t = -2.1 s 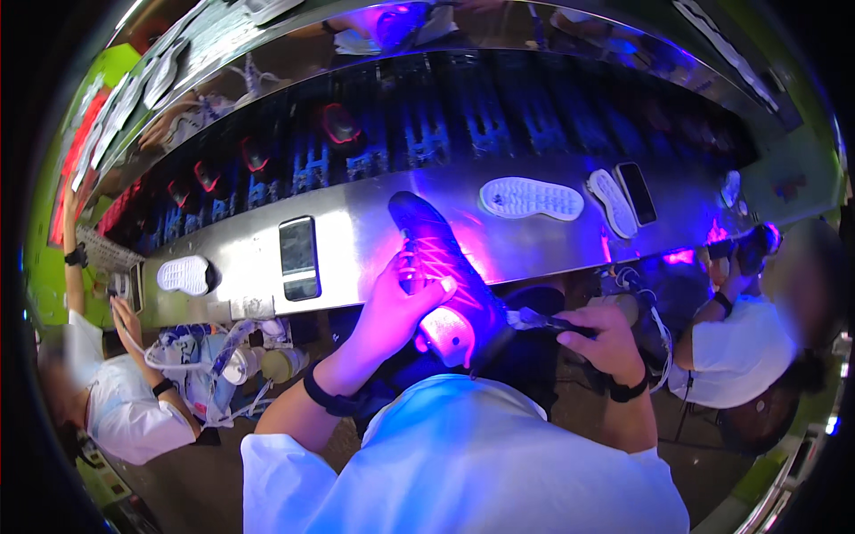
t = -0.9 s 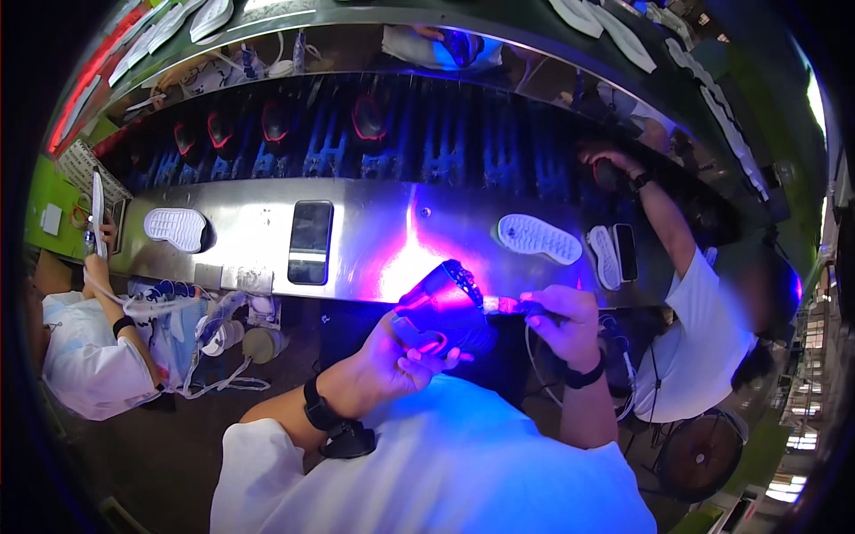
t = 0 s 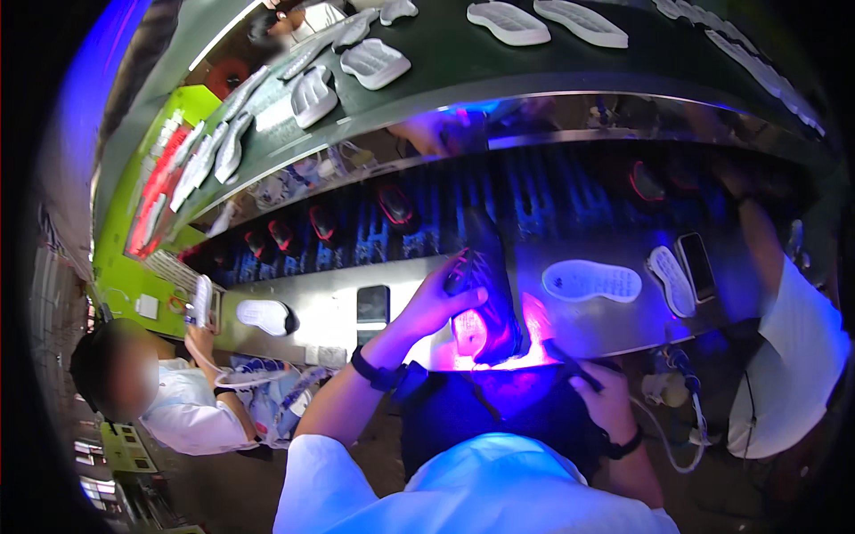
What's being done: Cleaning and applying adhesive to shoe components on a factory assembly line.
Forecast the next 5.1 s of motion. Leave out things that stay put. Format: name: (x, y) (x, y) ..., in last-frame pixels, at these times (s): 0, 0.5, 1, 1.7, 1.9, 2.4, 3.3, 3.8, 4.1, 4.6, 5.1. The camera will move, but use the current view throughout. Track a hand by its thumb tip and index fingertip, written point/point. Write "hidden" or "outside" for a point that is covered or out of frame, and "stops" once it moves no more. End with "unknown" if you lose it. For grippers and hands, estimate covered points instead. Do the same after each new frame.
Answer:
black shoe upper with red trim: (484, 294) (458, 200) (435, 196) stops
black glue brush with hose: (570, 364) (619, 344) (621, 301) stops
left hand: (482, 294)/(475, 258) (472, 188)/(463, 185) (447, 426)/(427, 430) (459, 424)/(443, 429) (459, 421)/(445, 426) (508, 394)/(494, 396) (506, 356)/(495, 360) (491, 307)/(483, 312) (475, 283)/(469, 288) (473, 250)/(467, 255) (492, 281)/(487, 284)
right hand: (574, 381)/(577, 360) (610, 372)/(621, 348) (610, 364)/(613, 354) (581, 488)/(585, 487) (579, 491)/(581, 488) (588, 501)/(590, 498) (589, 496)/(589, 489) (724, 417)/(733, 395) unknown

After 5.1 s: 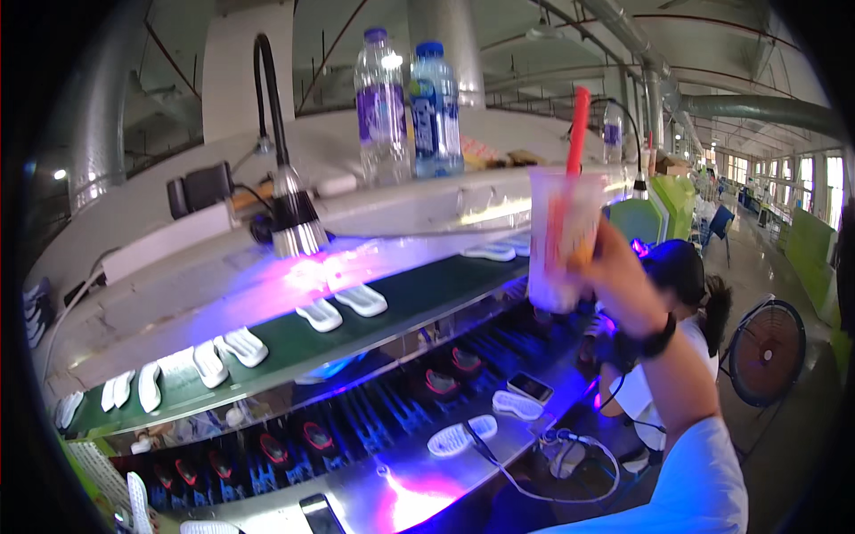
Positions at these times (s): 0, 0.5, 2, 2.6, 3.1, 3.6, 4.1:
milk tea cup with red straw: (564, 240) (521, 505) (502, 488) (505, 486) (506, 487) (511, 485) (545, 292)
left hand: (389, 474)/(387, 478) outside (385, 492)/(369, 482) (387, 491)/(370, 481) (387, 490)/(371, 480) (389, 486)/(373, 477) (396, 488)/(380, 478)
right hand: (557, 275)/(556, 218) (512, 517)/(509, 475) (495, 494)/(483, 476) (499, 493)/(490, 472) (499, 495)/(490, 473) (504, 504)/(488, 473) (544, 309)/(552, 257)

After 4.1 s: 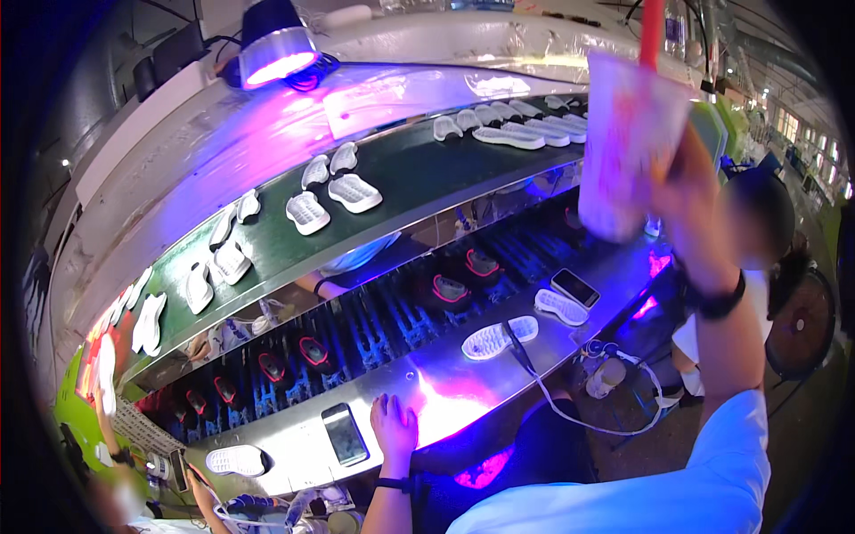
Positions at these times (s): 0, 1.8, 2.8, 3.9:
left hand: (410, 409)/(393, 397) (420, 402)/(403, 388) (425, 519)/(416, 511) (433, 457)/(429, 463)
right hand: (624, 178)/(631, 103) (674, 238)/(643, 228) (579, 444)/(580, 446) (568, 419)/(570, 419)

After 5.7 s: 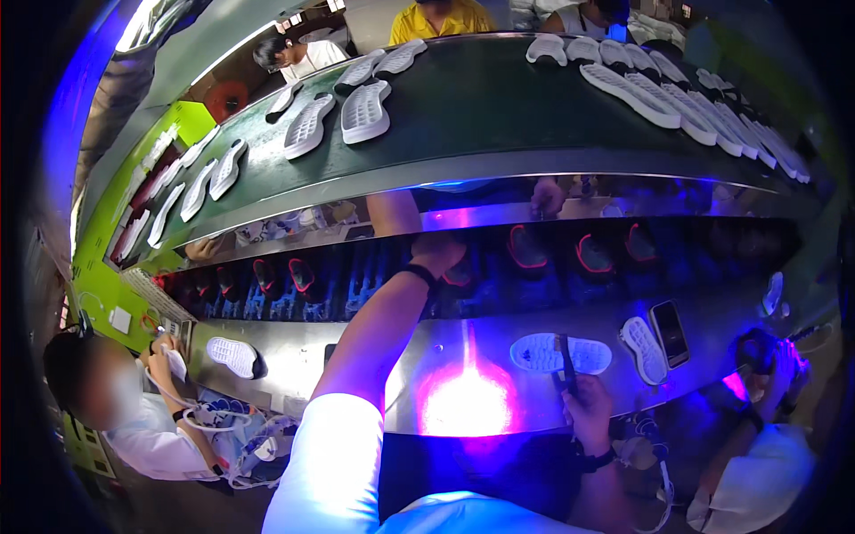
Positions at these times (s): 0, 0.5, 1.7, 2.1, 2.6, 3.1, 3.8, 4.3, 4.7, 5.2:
black shoe upper with red trim: (526, 248) (514, 258) (452, 421) (436, 454) (448, 451) (449, 452) (467, 456) (498, 437) (488, 396) (481, 390)
black glue brush with hose: (568, 367) (571, 366) (594, 428) (512, 425) (513, 432) (528, 473) (544, 471) (569, 470) (576, 424) (574, 386)
left hand: (461, 236)/(449, 227) (522, 242)/(500, 243) (468, 430)/(475, 383) (465, 489)/(452, 460) (459, 489)/(465, 468) (462, 488)/(469, 464) (495, 476)/(488, 441) (531, 448)/(512, 405) (534, 424)/(509, 361) (481, 430)/(476, 360)
right hand: (565, 394)/(574, 380) (565, 396)/(575, 382) (587, 450)/(594, 430) (522, 438)/(523, 421) (513, 444)/(517, 430) (526, 489)/(529, 474) (544, 485)/(542, 471) (563, 486)/(568, 471) (576, 444)/(582, 420) (571, 405)/(574, 390)

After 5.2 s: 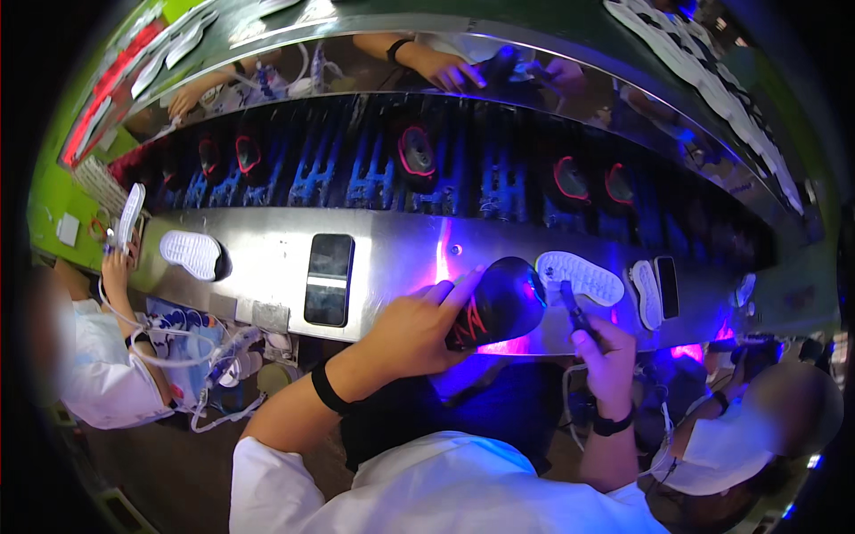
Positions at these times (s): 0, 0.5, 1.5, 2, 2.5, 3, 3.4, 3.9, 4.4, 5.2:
black shoe upper with red trim: (492, 304) (526, 363) (485, 337) (527, 350) (513, 344) (497, 343) (489, 353) (550, 332) (471, 218) (452, 161)
black glue brush with hose: (577, 314) (596, 337) (563, 377) (594, 389) (605, 370) (589, 338) (568, 357) (585, 300) (580, 325) (598, 301)
left hand: (468, 353)/(475, 265) (511, 425)/(528, 335) (484, 354)/(480, 306) (529, 353)/(520, 311) (503, 325)/(510, 327) (459, 319)/(499, 340) (457, 335)/(518, 360) (541, 348)/(550, 295) (476, 192)/(452, 185) (519, 154)/(502, 150)
right hand: (573, 335)/(574, 319) (595, 363)/(599, 328) (564, 395)/(563, 370) (593, 409)/(593, 386) (606, 388)/(610, 362) (601, 356)/(599, 325) (569, 368)/(573, 340) (580, 317)/(589, 296) (574, 345)/(575, 330) (590, 322)/(591, 307)

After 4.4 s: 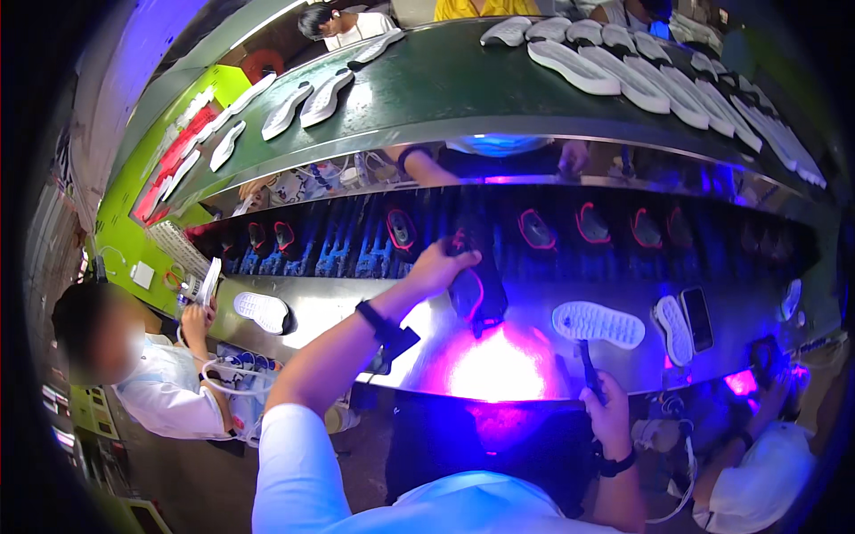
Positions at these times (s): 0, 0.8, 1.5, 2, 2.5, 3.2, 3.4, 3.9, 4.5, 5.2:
black shoe upper with red trim: (474, 278) (457, 225) stops
black shoe upper with red trim: (593, 223) (593, 223) (584, 243) (539, 374) (516, 387) (501, 416) (503, 417) (506, 414) (518, 414) (557, 404)
black glue brush with hose: (590, 371) (614, 344) (608, 347) (616, 343) (651, 394) (554, 382) (554, 382) (558, 423) (578, 439) (605, 454)
left hand: (472, 254)/(458, 248) (530, 203)/(517, 200) (560, 214)/(553, 220) (476, 388)/(491, 347) (530, 392)/(553, 370) (504, 453)/(503, 430) (498, 452)/(506, 434) (502, 452)/(514, 431) (524, 451)/(536, 418) (574, 425)/(575, 380)
right hand: (582, 392)/(585, 376) (604, 367)/(607, 351) (593, 366)/(597, 352) (606, 363)/(609, 349) (638, 416)/(650, 388) (560, 395)/(561, 374) (557, 397)/(557, 378) (557, 439)/(557, 417) (578, 454)/(576, 431) (598, 471)/(596, 449)

